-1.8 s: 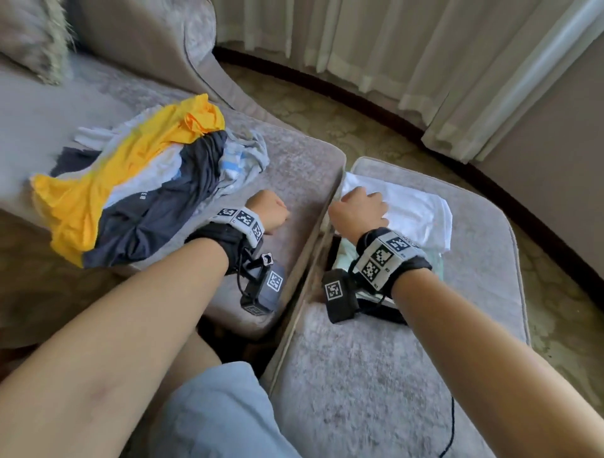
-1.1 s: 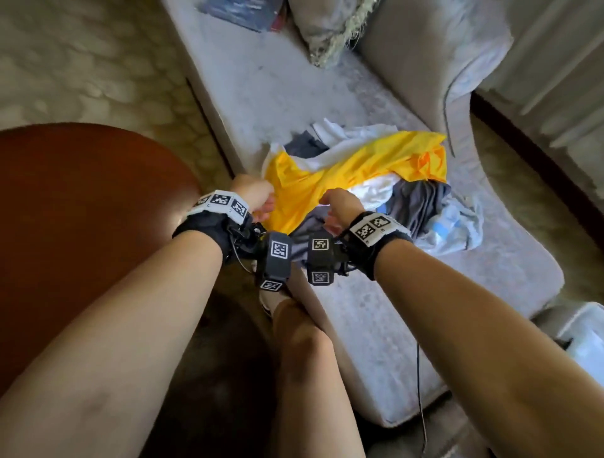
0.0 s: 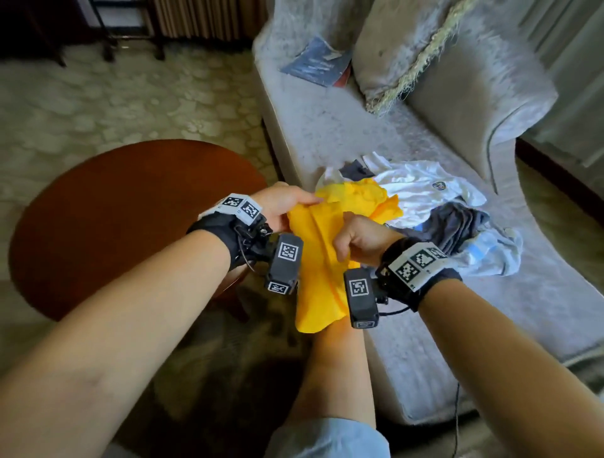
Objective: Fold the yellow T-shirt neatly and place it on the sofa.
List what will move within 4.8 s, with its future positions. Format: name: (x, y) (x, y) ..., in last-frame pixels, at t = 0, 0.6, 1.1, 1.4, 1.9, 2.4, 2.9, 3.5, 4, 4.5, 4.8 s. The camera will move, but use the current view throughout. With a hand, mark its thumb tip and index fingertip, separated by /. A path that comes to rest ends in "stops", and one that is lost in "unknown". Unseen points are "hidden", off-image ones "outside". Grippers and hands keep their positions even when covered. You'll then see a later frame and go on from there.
yellow T-shirt: (326, 241) (202, 241) (112, 243) (131, 245) (123, 255) (107, 288) (97, 304) (145, 309) (164, 272) (181, 270) (186, 264)
left hand: (328, 201)/(321, 207) (125, 245)/(166, 205) (122, 225)/(112, 186) (68, 216)/(90, 205) (27, 183)/(63, 185) outside/(2, 187) outside outside (1, 193)/(20, 204) (100, 210)/(69, 179) (111, 189)/(67, 159)
right hand: (335, 260)/(323, 252) (235, 199)/(237, 207) (102, 170)/(73, 142) (135, 189)/(154, 162) (86, 214)/(113, 200) (62, 177)/(50, 190) (97, 125)/(86, 137) (214, 152)/(221, 145) (232, 157)/(237, 156) (203, 198)/(233, 161) (199, 175)/(231, 144)

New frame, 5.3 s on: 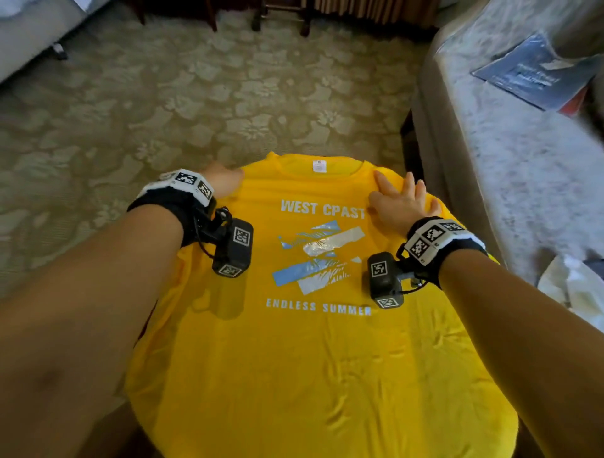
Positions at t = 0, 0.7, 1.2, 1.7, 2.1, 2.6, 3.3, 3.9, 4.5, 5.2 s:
yellow T-shirt: (319, 316) (308, 317) (285, 312) (279, 311) (280, 301) (278, 328) (281, 378) (322, 338) (321, 338) (321, 325)
left hand: (241, 174)/(217, 168) (194, 201)/(201, 202) (210, 200)/(208, 195) (170, 172)/(147, 180) (149, 195)/(138, 199) (156, 161)/(141, 171) (221, 167)/(221, 165) (214, 190)/(227, 178) (226, 152)/(230, 150) (246, 164)/(228, 166)
right hand: (374, 197)/(378, 172) (283, 186)/(277, 170) (223, 198)/(239, 171) (219, 194)/(238, 170) (220, 188)/(239, 165) (242, 206)/(267, 178) (253, 155)/(254, 174) (323, 203)/(323, 202) (323, 218)/(321, 218) (339, 208)/(344, 222)

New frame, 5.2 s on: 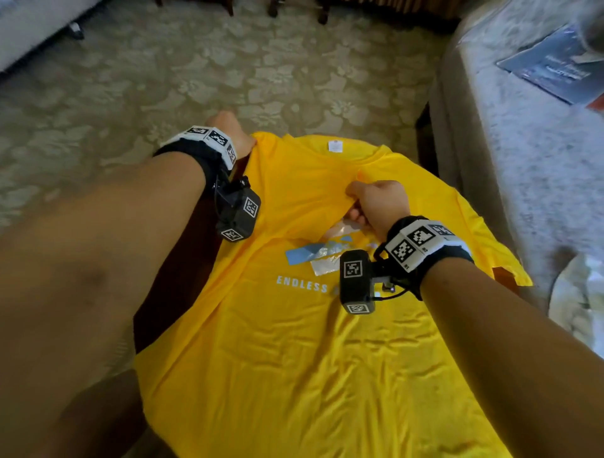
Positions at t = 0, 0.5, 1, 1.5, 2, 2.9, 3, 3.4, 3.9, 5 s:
yellow T-shirt: (326, 307) (308, 397) (308, 397) (317, 415) (312, 440) (333, 426) (334, 387) (356, 417) (355, 407) (346, 333)
left hand: (256, 142)/(238, 144) (198, 223)/(196, 226) (127, 334)/(150, 322) (157, 425)/(111, 438) outside outside (223, 457)/(199, 406) outside/(224, 436) outside (437, 204)/(429, 196)
right hand: (350, 192)/(355, 205) (309, 238)/(316, 250) (255, 339)/(259, 327) (200, 327)/(210, 340) (187, 361)/(203, 376) (297, 389)/(287, 393) (318, 390)/(311, 389) outside outside (554, 258)/(530, 262)

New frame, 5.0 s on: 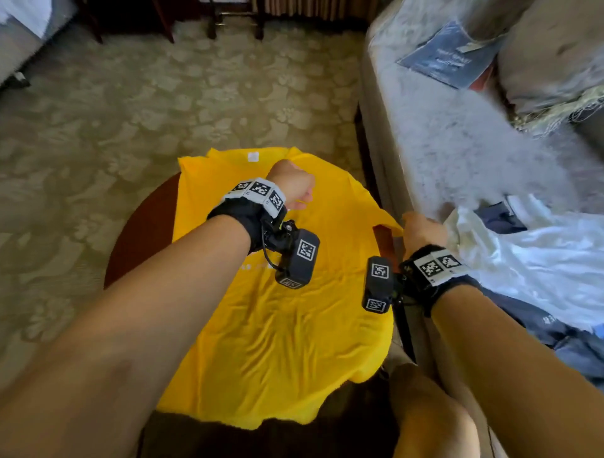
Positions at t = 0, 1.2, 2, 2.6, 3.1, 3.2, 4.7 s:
yellow T-shirt: (283, 297) (268, 274) (266, 275) (269, 281) (269, 281) (268, 282) (257, 287)
left hand: (313, 187)/(311, 182) (272, 191)/(274, 183) (256, 181)/(258, 179) (274, 189)/(264, 186) (260, 180)/(268, 182) (279, 173)/(271, 182) (298, 321)/(304, 321)
right hand: (408, 211)/(398, 217) (281, 189)/(277, 198) (307, 153)/(301, 132) (324, 166)/(316, 157) (310, 168)/(324, 145) (314, 170)/(331, 151) (380, 362)/(377, 369)

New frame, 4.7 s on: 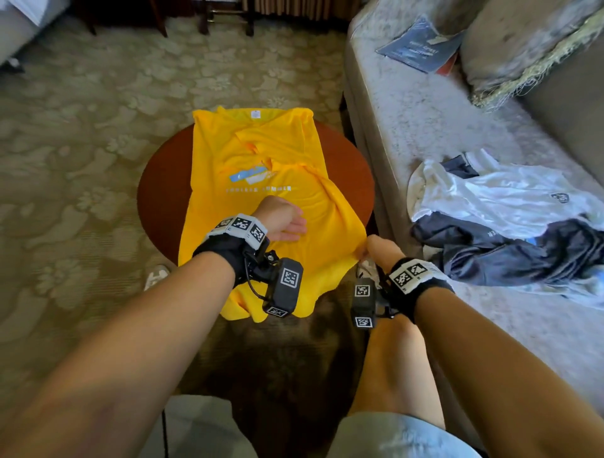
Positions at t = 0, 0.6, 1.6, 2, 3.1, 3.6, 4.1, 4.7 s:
yellow T-shirt: (264, 198) (270, 211) (260, 216) (259, 216) (261, 219) (261, 219) (266, 212) (264, 200)
left hand: (298, 215)/(303, 217) (322, 213)/(321, 234) (319, 253)/(323, 258) (312, 247)/(323, 255) (310, 253)/(310, 267) (246, 185)/(247, 189) (210, 124)/(203, 126) (208, 112)/(206, 111)
right hand: (361, 257)/(359, 262) (345, 249)/(347, 235) (334, 300)/(325, 301) (329, 286)/(337, 288) (348, 306)/(348, 306) (331, 180)/(327, 188) (307, 122)/(320, 123) (299, 108)/(293, 100)

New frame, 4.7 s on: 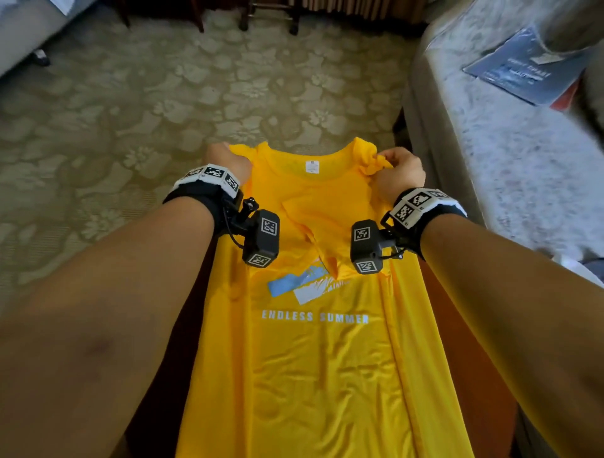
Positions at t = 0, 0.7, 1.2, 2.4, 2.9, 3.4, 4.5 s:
yellow T-shirt: (316, 312) (331, 376) (329, 427) (317, 351) (322, 357) (321, 409) outside
left hand: (244, 165)/(241, 161) (233, 207)/(220, 196) (209, 386)/(223, 369) (248, 275)/(219, 286) (212, 334)/(188, 368) outside outside/(142, 435)
right hand: (380, 171)/(373, 158) (462, 211)/(459, 182) (472, 389)/(449, 388) (397, 273)/(432, 301) (428, 352)/(449, 359) outside outside

